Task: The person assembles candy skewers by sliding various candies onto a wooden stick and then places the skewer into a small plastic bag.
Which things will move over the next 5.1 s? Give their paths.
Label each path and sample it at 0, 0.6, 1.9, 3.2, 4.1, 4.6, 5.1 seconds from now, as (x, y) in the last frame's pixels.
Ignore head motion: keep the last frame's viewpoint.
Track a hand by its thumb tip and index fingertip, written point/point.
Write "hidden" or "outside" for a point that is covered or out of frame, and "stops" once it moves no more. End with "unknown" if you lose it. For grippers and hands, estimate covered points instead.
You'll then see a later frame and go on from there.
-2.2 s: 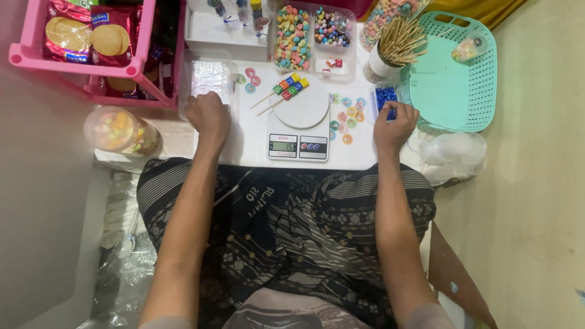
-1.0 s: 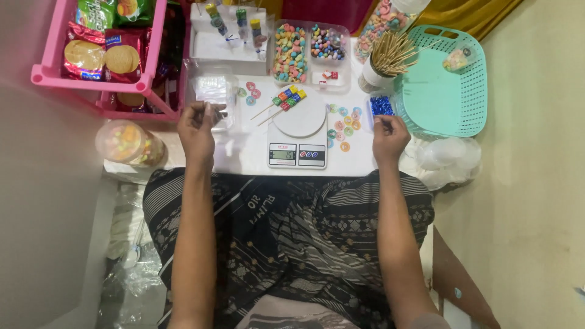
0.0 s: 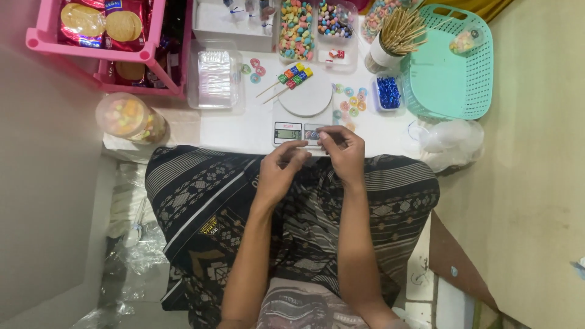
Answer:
small clear plastic bag: (314, 149) (316, 167) (362, 149) (343, 166) (323, 159) (327, 148) (340, 164)
left hand: (306, 153)/(307, 144) (309, 155)/(313, 153) (313, 153)/(318, 152) (325, 163)/(322, 155) (314, 156)/(309, 151) (305, 148)/(310, 147) (322, 165)/(320, 154)
right hand: (320, 135)/(319, 130) (323, 160)/(321, 152) (348, 149)/(348, 146) (343, 150)/(343, 167) (319, 158)/(325, 141) (329, 154)/(331, 158) (367, 145)/(353, 147)

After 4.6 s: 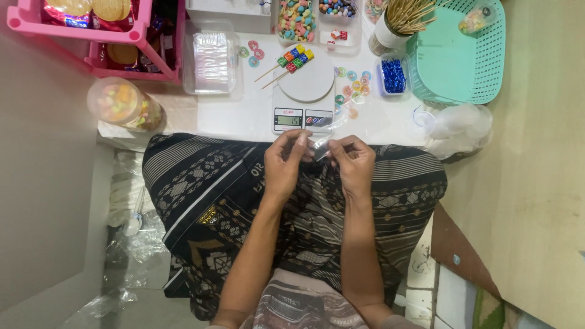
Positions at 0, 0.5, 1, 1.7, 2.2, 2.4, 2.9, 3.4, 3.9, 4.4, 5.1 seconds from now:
small clear plastic bag: (329, 135) (342, 152) (333, 155) (371, 141) (370, 138) (370, 137) (372, 137) (385, 143) (374, 131) (381, 140) (381, 139)
skewer with yellow, blue, green and red candies: (297, 63) (297, 63) (297, 63) (297, 63) (300, 67) (297, 68) (284, 110) (321, 141) (314, 136) (320, 141) (333, 146)
left hand: (306, 135)/(311, 134) (323, 153)/(322, 141) (319, 152)/(319, 152) (259, 84)/(263, 91) (274, 96)/(273, 98) (274, 97)/(276, 96) (260, 144)/(263, 139) (278, 158)/(284, 156) (274, 155)/(280, 153) (279, 157)/(284, 156) (289, 162)/(295, 160)
right hand: (330, 141)/(333, 146) (371, 132)/(356, 134) (340, 148)/(336, 143) (367, 135)/(363, 132) (363, 136)/(364, 127) (364, 137)/(366, 128) (375, 133)/(372, 127) (382, 133)/(378, 137) (370, 136)/(380, 125) (386, 135)/(380, 133) (383, 135)/(375, 140)

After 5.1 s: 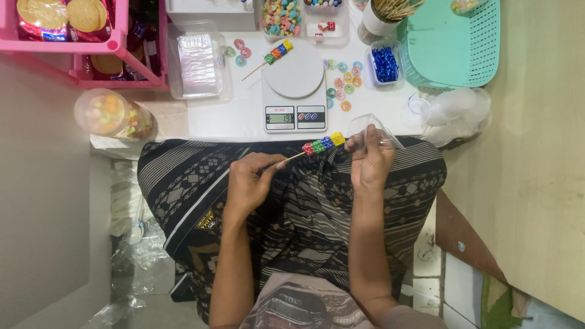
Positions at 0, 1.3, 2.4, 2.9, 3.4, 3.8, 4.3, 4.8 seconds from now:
small clear plastic bag: (373, 132) (356, 139) (331, 130) (332, 128) (334, 123) (337, 122) (302, 135) (291, 135)
skewer with yellow, blue, green and red candies: (317, 146) (323, 142) (332, 128) (334, 126) (336, 119) (337, 120) (301, 138) (289, 137)
left hand: (280, 162)/(285, 159) (287, 162)/(292, 160) (300, 163)/(303, 160) (299, 162)/(301, 158) (304, 161)/(303, 154) (299, 162)/(301, 149) (300, 164)/(297, 158) (292, 158)/(289, 157)
right hand: (375, 128)/(367, 133) (327, 142)/(332, 132) (305, 149)/(302, 149) (304, 151)/(300, 149) (309, 148)/(304, 151) (320, 154)/(314, 159) (292, 171)/(290, 178) (287, 169)/(289, 174)

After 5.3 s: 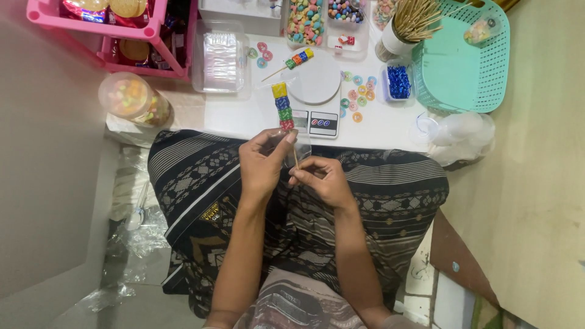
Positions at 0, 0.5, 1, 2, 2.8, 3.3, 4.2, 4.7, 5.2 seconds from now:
small clear plastic bag: (288, 119) (290, 120) (290, 123) (311, 127) stops
skewer with yellow, blue, green and red candies: (285, 114) (288, 116) (288, 119) (311, 126) (310, 123) (312, 127) stops
left hand: (295, 136)/(292, 132) (301, 142)/(298, 140) (304, 147)/(300, 144) (304, 144)/(302, 139) (308, 147)/(302, 140) (312, 151)/(306, 144) (313, 153)/(308, 150) stops
right hand: (294, 173)/(295, 174) (301, 169)/(301, 169) (299, 174)/(300, 165) (306, 165)/(312, 164) (309, 159)/(312, 160) (308, 161)/(309, 160) (325, 152)/(331, 148) (317, 156)/(320, 152) (330, 153)/(326, 152)

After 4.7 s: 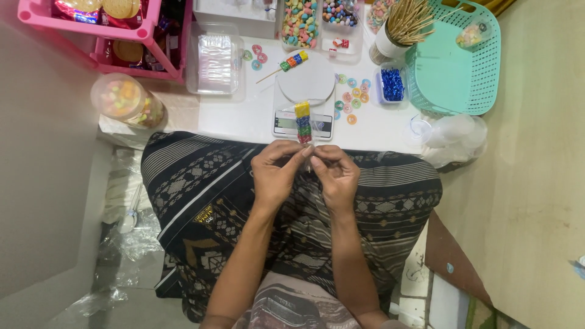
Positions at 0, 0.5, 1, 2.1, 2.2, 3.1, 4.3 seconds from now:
small clear plastic bag: (304, 130) (306, 130) (306, 130) (302, 140) (302, 142) (302, 128) (298, 138)
skewer with yellow, blue, green and red candies: (304, 131) (305, 130) (305, 131) (301, 141) (302, 144) (302, 128) (298, 140)
left hand: (311, 150)/(307, 148) (310, 150)/(306, 148) (312, 150)/(309, 148) (314, 158)/(314, 153) (313, 159)/(315, 156) (320, 153)/(315, 145) (315, 163)/(316, 167)
right hand: (313, 157)/(316, 153) (326, 154)/(322, 153) (308, 161)/(306, 165) (312, 167)/(300, 160) (322, 165)/(303, 164) (312, 161)/(305, 155) (306, 174)/(301, 176)

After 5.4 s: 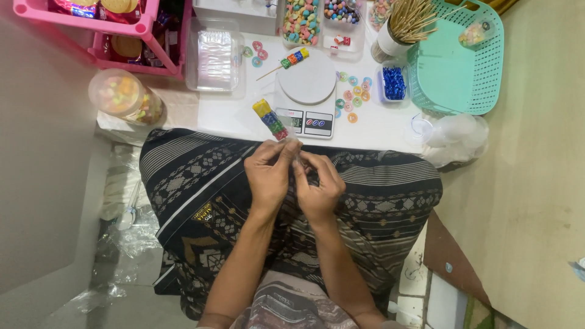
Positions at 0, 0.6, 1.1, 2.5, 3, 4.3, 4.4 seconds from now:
small clear plastic bag: (274, 125) (291, 131) (277, 127) (282, 125) (291, 132) (288, 123) (289, 123)
skewer with yellow, blue, green and red candies: (275, 127) (292, 133) (278, 128) (283, 127) (292, 133) (288, 124) (289, 124)
left hand: (297, 142)/(298, 142) (309, 149)/(311, 150) (304, 144)/(303, 145) (303, 146)/(300, 142) (313, 152)/(311, 148) (307, 144)/(306, 142) (309, 147)/(308, 145)
right hand: (297, 158)/(300, 153) (312, 159)/(308, 167) (301, 156)/(305, 150) (299, 159)/(307, 140) (311, 153)/(303, 156) (310, 153)/(303, 160) (310, 155)/(306, 160)

